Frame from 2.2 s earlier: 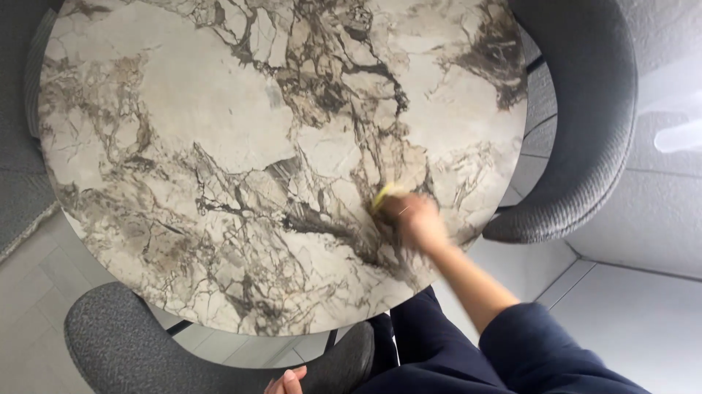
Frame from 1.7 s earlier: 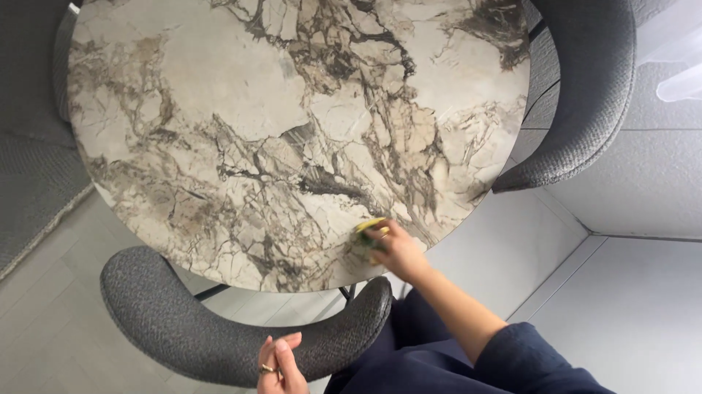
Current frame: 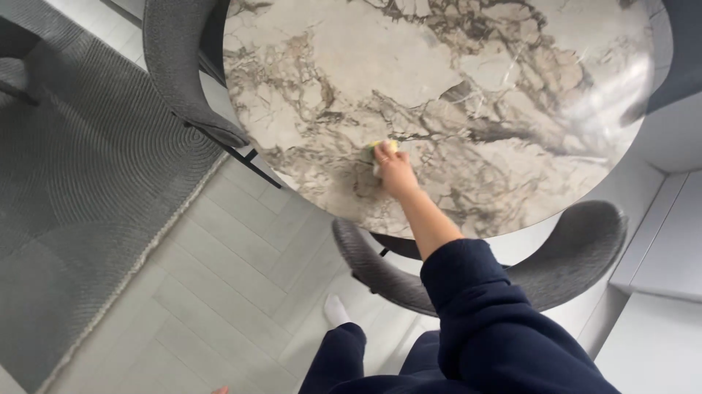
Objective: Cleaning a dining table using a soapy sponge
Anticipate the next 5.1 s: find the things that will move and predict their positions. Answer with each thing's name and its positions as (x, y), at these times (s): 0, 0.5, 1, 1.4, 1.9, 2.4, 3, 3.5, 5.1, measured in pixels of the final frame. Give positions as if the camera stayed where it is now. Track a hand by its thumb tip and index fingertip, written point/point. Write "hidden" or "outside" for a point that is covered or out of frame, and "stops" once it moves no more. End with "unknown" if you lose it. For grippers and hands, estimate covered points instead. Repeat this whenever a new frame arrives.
yellow sponge: (384, 150) (511, 165) (384, 95) (458, 110) (303, 30) hidden hidden outside outside
right hand: (389, 171)/(381, 154) (499, 188)/(513, 160) (380, 128)/(378, 92) (446, 120)/(461, 108) (293, 50)/(284, 31) (370, 4)/outside (377, 21)/outside outside outside

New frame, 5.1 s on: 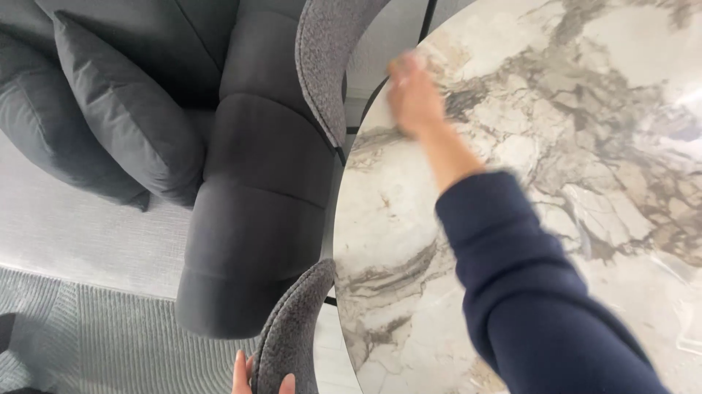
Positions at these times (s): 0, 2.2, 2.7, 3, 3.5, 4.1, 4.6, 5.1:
yellow sponge: (397, 67) (655, 200) (536, 225) (637, 254) (671, 308) outside outside outside
left hand: (292, 376)/(237, 355) (279, 367)/(230, 347) outside outside outside outside outside outside
right hand: (398, 84)/(391, 63) (640, 225)/(657, 194) (557, 232)/(549, 215) (648, 238)/(651, 237) (701, 294)/(664, 286) outside outside/(697, 328) outside

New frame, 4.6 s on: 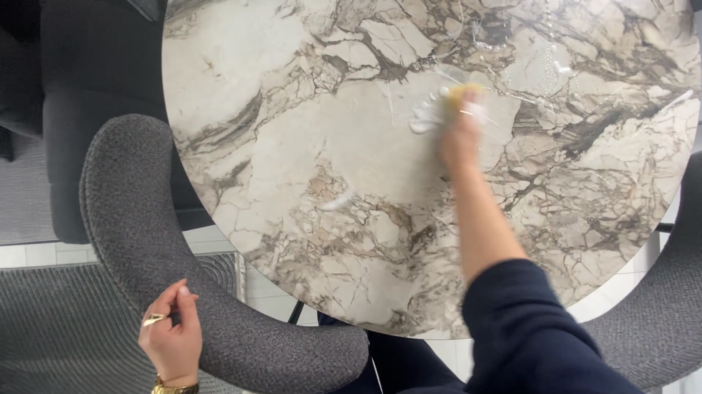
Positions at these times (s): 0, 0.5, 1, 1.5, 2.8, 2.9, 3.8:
yellow sponge: (462, 98) (505, 121) (544, 210) (368, 257) (298, 286) (264, 253) (332, 189)
right hand: (474, 95)/(449, 102) (496, 142)/(506, 115) (532, 236)/(527, 235) (384, 266)/(370, 263) (309, 297)/(299, 292) (277, 265)/(267, 259) (349, 211)/(335, 200)

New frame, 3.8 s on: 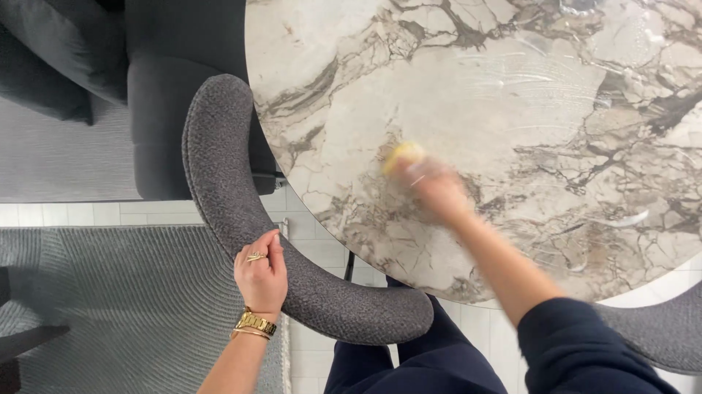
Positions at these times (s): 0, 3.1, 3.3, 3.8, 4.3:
yellow sponge: (401, 158) (455, 154) (544, 177) (647, 230) (443, 237)
right hand: (417, 180)/(404, 168) (466, 173)/(454, 162) (551, 195)/(544, 182) (644, 227)/(641, 232) (448, 243)/(433, 241)

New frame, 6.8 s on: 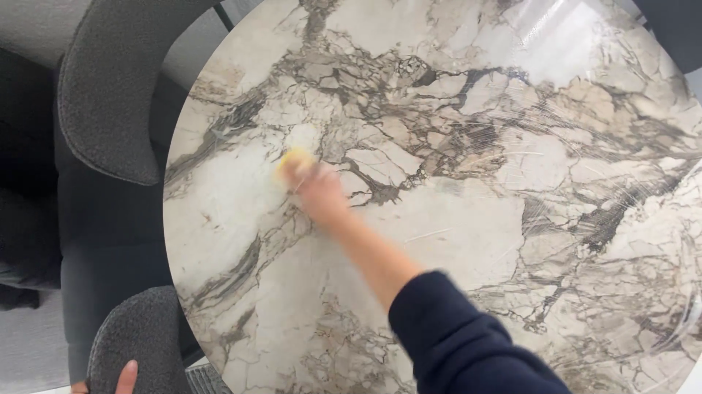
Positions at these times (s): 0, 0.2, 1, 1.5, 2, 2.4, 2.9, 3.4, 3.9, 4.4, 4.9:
yellow sponge: (293, 165) (304, 255) (299, 45) (245, 116) (471, 98) (199, 244) (535, 153) (228, 327) (591, 239) (307, 358) (579, 375)
right hand: (319, 190)/(302, 173) (313, 262)/(298, 255) (304, 76)/(299, 50) (263, 142)/(250, 125) (461, 106)/(462, 107) (216, 264)/(192, 241) (511, 174)/(529, 149) (246, 350)/(223, 329) (568, 257)/(580, 234) (335, 390)/(329, 382) outside/(560, 360)

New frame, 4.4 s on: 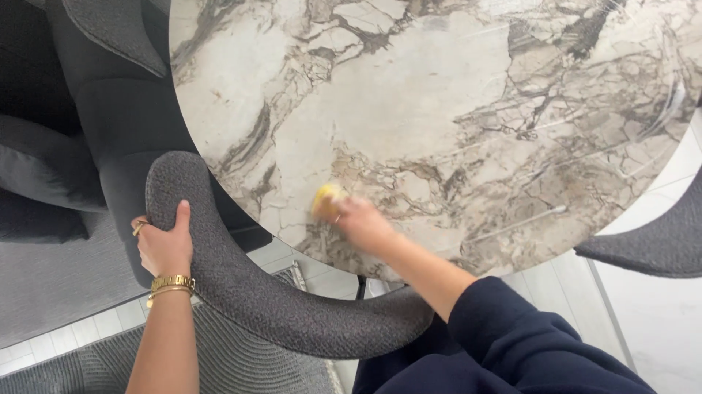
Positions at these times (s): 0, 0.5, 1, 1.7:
yellow sponge: (327, 200) (564, 158) (335, 244) (422, 215)
left hand: (188, 206)/(150, 220) (305, 282)/(289, 255) (397, 335)/(392, 332) (385, 344)/(388, 328)
right hand: (355, 224)/(349, 217) (549, 181)/(548, 152) (355, 254)/(330, 244) (433, 230)/(419, 222)

